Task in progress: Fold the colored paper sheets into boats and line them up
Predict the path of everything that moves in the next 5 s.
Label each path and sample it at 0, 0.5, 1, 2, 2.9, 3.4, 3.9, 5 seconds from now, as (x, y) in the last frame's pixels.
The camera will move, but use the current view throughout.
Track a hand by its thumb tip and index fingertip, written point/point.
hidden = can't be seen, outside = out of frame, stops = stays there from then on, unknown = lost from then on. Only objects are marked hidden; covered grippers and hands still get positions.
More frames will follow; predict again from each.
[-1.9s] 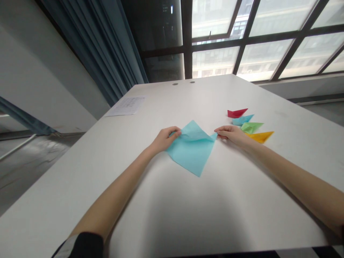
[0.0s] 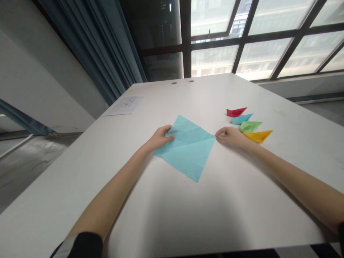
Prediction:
light blue paper sheet: (188, 148) (192, 155) (195, 156) (194, 149) (199, 157) (203, 143) (201, 144) (201, 139)
left hand: (175, 138)/(176, 133) (179, 150)/(185, 146) (178, 181)/(189, 151) (195, 156)/(190, 141) (193, 165)/(186, 139) (187, 141)/(187, 140) (190, 139)/(188, 142) (184, 141)/(182, 140)
right hand: (218, 138)/(216, 138) (220, 135)/(216, 136) (216, 136)/(216, 135) (201, 154)/(197, 140) (203, 150)/(200, 143) (210, 135)/(210, 133) (208, 135)/(207, 132) (217, 127)/(215, 128)

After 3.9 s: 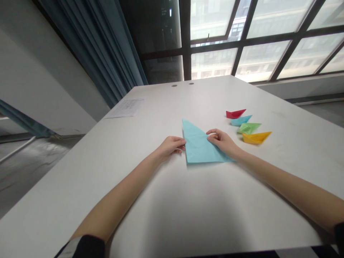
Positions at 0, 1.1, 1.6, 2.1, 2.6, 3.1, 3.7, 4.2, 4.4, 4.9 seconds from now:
light blue paper sheet: (200, 146) (201, 141) (197, 139) (198, 138) (198, 144) (197, 140) (194, 139) (193, 138) (193, 140) (196, 141)
left hand: (190, 142)/(188, 145) (184, 143)/(183, 142) (182, 139)/(182, 136) (180, 138)/(180, 137) (176, 137)/(178, 133) (171, 128)/(175, 130) (186, 138)/(184, 130) (188, 137)/(187, 131) (191, 140)/(189, 133) (192, 141)/(191, 132)
right hand: (207, 137)/(206, 135) (216, 130)/(214, 131) (213, 136)/(212, 133) (214, 134)/(212, 133) (216, 136)/(215, 132) (221, 128)/(217, 126) (211, 137)/(209, 131) (209, 138)/(207, 135) (208, 138)/(206, 134) (212, 136)/(207, 130)

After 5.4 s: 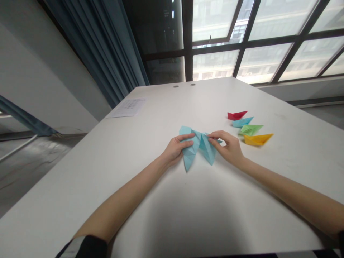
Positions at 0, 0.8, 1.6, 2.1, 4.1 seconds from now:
light blue paper sheet: (198, 143) (199, 146) (203, 147) (198, 153) (200, 142)
left hand: (195, 143)/(195, 136) (198, 145)/(198, 138) (196, 144)/(200, 142) (203, 153)/(200, 150) (186, 135)/(192, 142)
right hand: (211, 140)/(207, 137) (208, 144)/(204, 140) (207, 144)/(205, 141) (209, 142)/(206, 141) (215, 132)/(213, 132)

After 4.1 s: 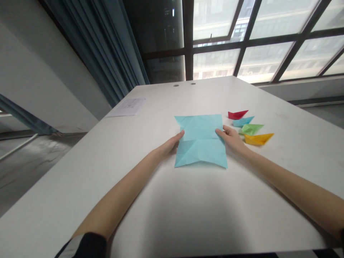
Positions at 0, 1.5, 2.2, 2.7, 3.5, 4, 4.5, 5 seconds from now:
light blue paper sheet: (200, 140) (197, 137) (195, 141) (206, 148) (197, 145) (196, 149) (195, 142) (205, 155)
left hand: (186, 133)/(193, 140) (184, 135)/(184, 130) (190, 135)/(189, 131) (196, 143)/(194, 143) (188, 138)/(185, 140) (196, 140)/(192, 139) (190, 140)/(186, 137) (195, 157)/(200, 154)
right hand: (216, 130)/(213, 130) (214, 135)/(212, 132) (211, 135)/(209, 133) (210, 135)/(208, 135) (214, 133)/(207, 131) (212, 135)/(203, 133) (207, 143)/(207, 129) (208, 143)/(205, 133)

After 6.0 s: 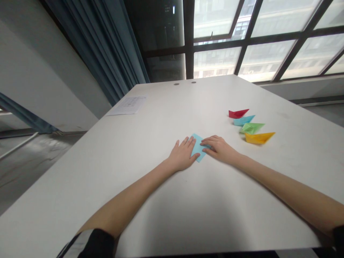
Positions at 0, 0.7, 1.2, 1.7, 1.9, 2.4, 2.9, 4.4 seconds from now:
left hand: (199, 154)/(197, 141) (187, 145)/(186, 138) (188, 146)/(189, 140) (185, 147)/(191, 144) (185, 148)/(191, 148) (199, 153)/(201, 151) (194, 150)/(189, 150) (189, 151)/(194, 150)
right hand: (204, 150)/(200, 146) (211, 144)/(207, 139) (211, 144)/(209, 140) (215, 145)/(209, 144) (216, 145)/(208, 147) (205, 151)/(200, 147) (205, 151)/(201, 147) (205, 159)/(201, 155)

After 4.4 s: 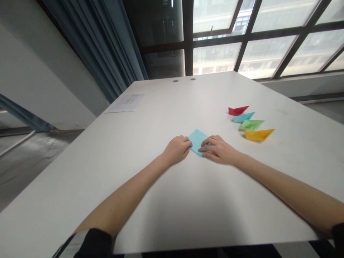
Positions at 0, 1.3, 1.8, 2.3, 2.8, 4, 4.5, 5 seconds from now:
light blue paper sheet: (198, 142) (194, 143) (194, 142) (194, 135) (206, 121) (200, 142) (200, 143) (199, 145)
left hand: (188, 148)/(192, 147) (188, 139)/(187, 135) (195, 147)/(179, 129) (195, 144)/(184, 129) (185, 137)/(180, 127) (188, 142)/(188, 138) (187, 142)/(188, 137) (189, 145)/(190, 145)
right hand: (204, 155)/(199, 152) (204, 152)/(204, 153) (204, 151)/(204, 149) (205, 145)/(207, 129) (217, 133)/(216, 130) (209, 141)/(209, 136) (211, 141)/(210, 138) (212, 142)/(209, 142)

